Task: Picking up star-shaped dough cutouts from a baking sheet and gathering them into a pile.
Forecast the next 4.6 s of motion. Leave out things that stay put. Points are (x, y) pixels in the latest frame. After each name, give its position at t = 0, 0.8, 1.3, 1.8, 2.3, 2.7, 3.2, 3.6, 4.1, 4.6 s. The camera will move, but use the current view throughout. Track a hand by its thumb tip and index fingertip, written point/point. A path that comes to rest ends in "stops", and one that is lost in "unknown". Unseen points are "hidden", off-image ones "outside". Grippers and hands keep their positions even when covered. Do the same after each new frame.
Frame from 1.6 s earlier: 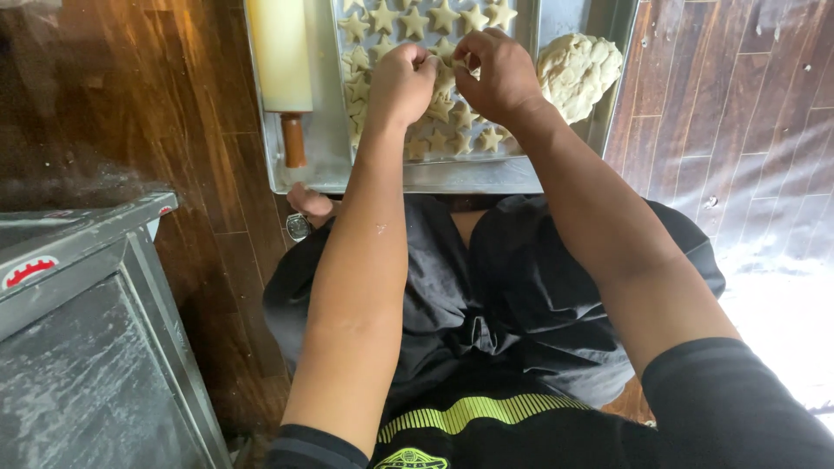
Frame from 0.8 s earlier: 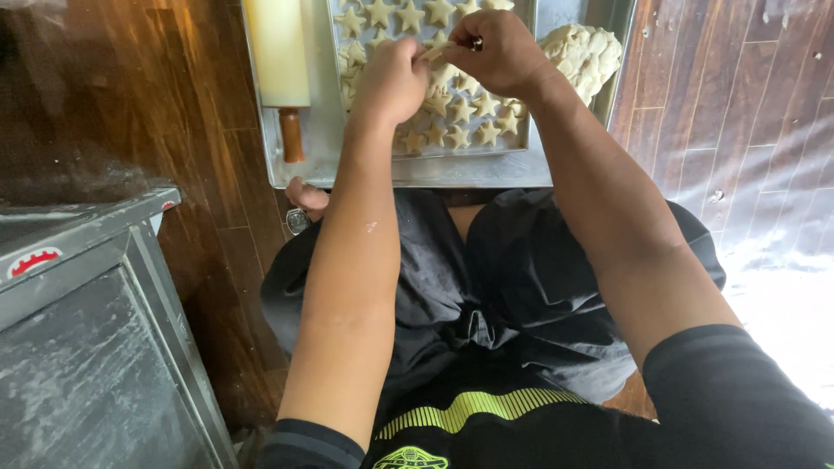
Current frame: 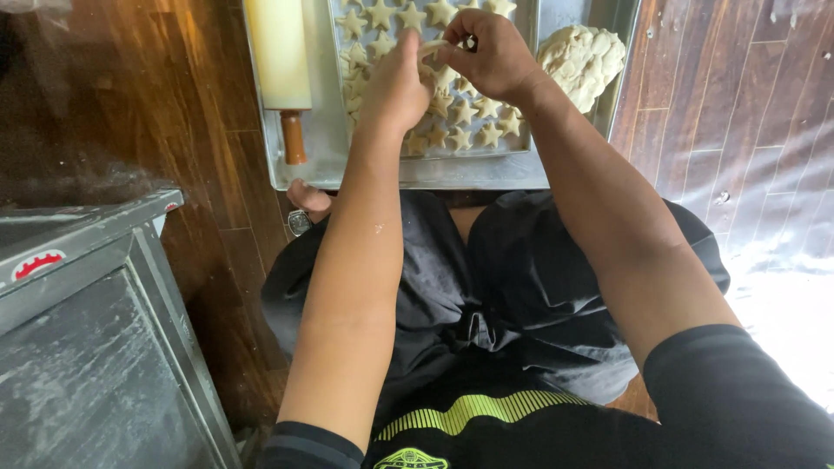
small metal star cutter: (468, 43) (448, 61) (448, 59) (452, 60) (453, 59) (462, 63) (504, 161) (546, 258) (483, 322) hidden
bunch of dough scraps: (429, 51) (430, 57) (424, 61) (428, 63) (416, 73) (430, 64) (414, 53) (468, 271) (457, 310) (426, 301)
left hand: (427, 79)/(416, 46) (423, 80)/(418, 43) (414, 91)/(407, 58) (423, 81)/(416, 72) (406, 86)/(404, 69) (421, 71)/(436, 60) (398, 28)/(400, 1) (432, 246)/(441, 253) (455, 304)/(453, 291) (409, 281)/(416, 290)
right hand: (443, 54)/(450, 48) (438, 77)/(427, 42) (438, 76)/(430, 51) (442, 79)/(430, 49) (447, 73)/(436, 41) (453, 74)/(444, 57) (510, 18)/(513, 23) (537, 231)/(520, 216) (462, 297)/(454, 296) (432, 326)/(437, 300)

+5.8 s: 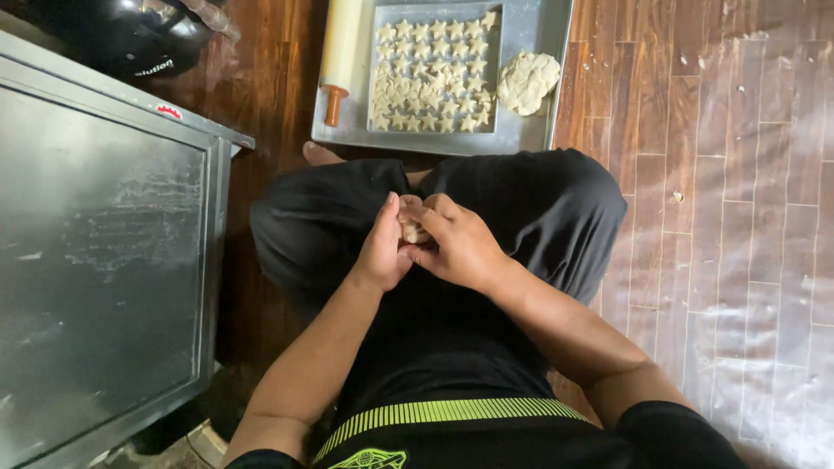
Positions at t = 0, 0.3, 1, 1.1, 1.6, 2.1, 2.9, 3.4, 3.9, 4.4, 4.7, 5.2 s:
small metal star cutter: hidden hidden (528, 162) (528, 135) hidden hidden hidden hidden hidden (432, 96) stops
bunch of dough scraps: (413, 231) (453, 224) (524, 126) (531, 95) hidden hidden hidden hidden hidden hidden hidden hidden
left hand: (392, 187)/(414, 214) (453, 193)/(468, 194) (483, 109)/(482, 98) (442, 88)/(447, 84) (415, 96)/(431, 102) (439, 160)/(448, 137) (438, 179)/(435, 153) (458, 190)/(463, 179) (448, 192)/(451, 169) (446, 201)/(451, 165) (445, 179)/(446, 172) (422, 102)/(421, 94)
right hand: (403, 250)/(405, 207) (441, 240)/(452, 215) (532, 119)/(537, 114) (528, 94)/(536, 90) (464, 91)/(463, 84) (500, 71)/(518, 60) (495, 71)/(527, 49) (451, 96)/(445, 87) (444, 106)/(439, 87) (445, 104)/(441, 97) (444, 97)/(439, 92) (436, 93)/(431, 94)

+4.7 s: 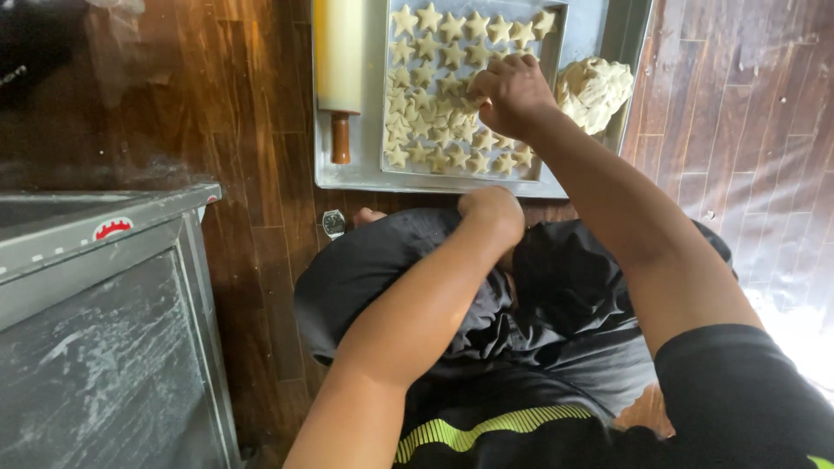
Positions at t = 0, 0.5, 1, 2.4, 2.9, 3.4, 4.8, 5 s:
small metal star cutter: (477, 103) (483, 109) (483, 105) (510, 81) (506, 86) (547, 117) (563, 98) (552, 97)
left hand: (504, 216)/(496, 200) (468, 117)/(463, 104) (468, 119)/(462, 113) (454, 88)/(455, 88) (461, 104)/(463, 103) (478, 88)/(471, 81) (524, 89)/(520, 61) (489, 107)/(492, 85)
right hand: (490, 105)/(481, 96) (484, 104)/(476, 103) (491, 99)/(491, 96) (507, 91)/(496, 84) (514, 97)/(499, 84) (551, 111)/(540, 101) (551, 109)/(564, 83) (541, 104)/(546, 79)

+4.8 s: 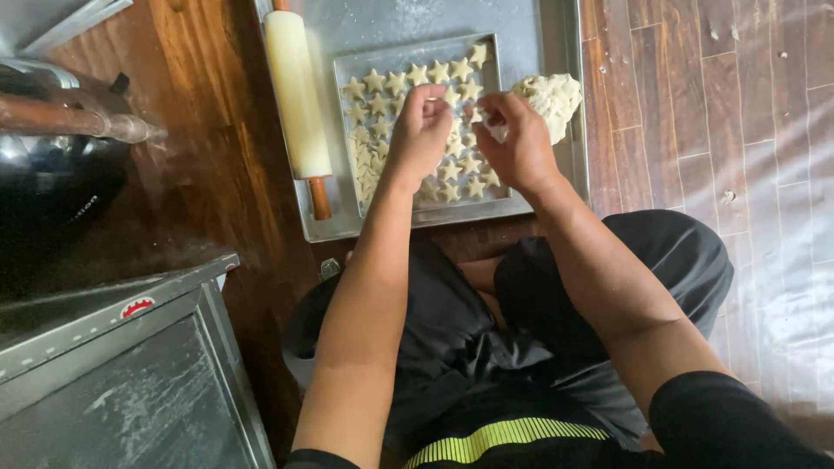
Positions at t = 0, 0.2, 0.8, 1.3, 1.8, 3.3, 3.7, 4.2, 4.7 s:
small metal star cutter: (485, 117) (488, 115) (455, 121) (451, 120) stops
left hand: (451, 118)/(444, 95) (438, 138)/(436, 119) (433, 138)/(433, 140) (429, 146)/(435, 131) (438, 142)/(438, 132) (424, 124)/(428, 112) (441, 143)/(437, 132) (436, 134)/(434, 131) (441, 132)/(437, 132)
right hand: (478, 129)/(481, 105) (480, 124)/(478, 102) (461, 126)/(456, 110) (463, 125)/(454, 110) (459, 121)/(454, 122) stops

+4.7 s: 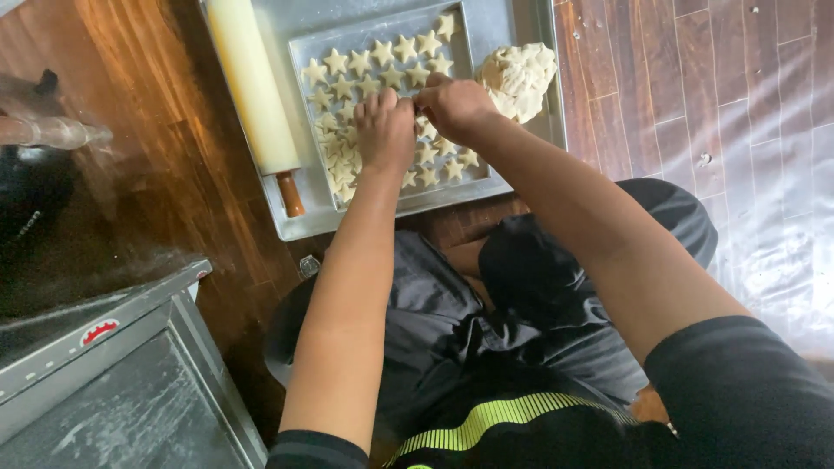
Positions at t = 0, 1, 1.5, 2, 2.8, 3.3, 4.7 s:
small metal star cutter: (417, 107) (414, 106) (414, 104) (417, 105) (416, 88) (464, 95) (435, 130)
left hand: (410, 117)/(405, 117) (407, 122)/(398, 116) (402, 132)/(401, 123) (414, 137)/(411, 129) (411, 137)/(414, 119) (412, 131)/(408, 118) (410, 121)/(409, 116)
right hand: (426, 107)/(417, 107) (425, 102)/(424, 102) (430, 99)/(425, 92) (428, 106)/(419, 90) (433, 87)/(412, 76) (474, 99)/(469, 85) (439, 143)/(435, 121)

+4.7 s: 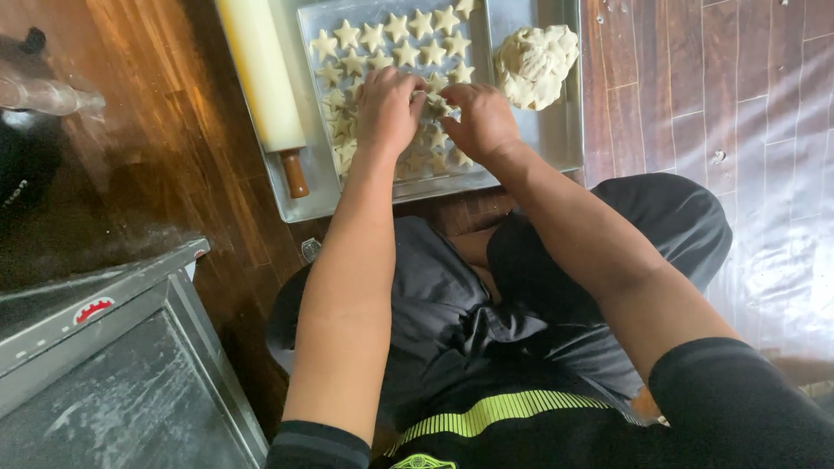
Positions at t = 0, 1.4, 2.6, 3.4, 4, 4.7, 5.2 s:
small metal star cutter: (446, 107) (434, 106) (438, 111) (470, 82) (469, 78) (436, 93) hidden
right hand: (450, 121)/(447, 97) (437, 116)/(442, 114) (447, 124)/(441, 99) (475, 95)/(477, 77) (479, 87)/(467, 68) (438, 102)/(440, 92) (447, 95)/(451, 88)

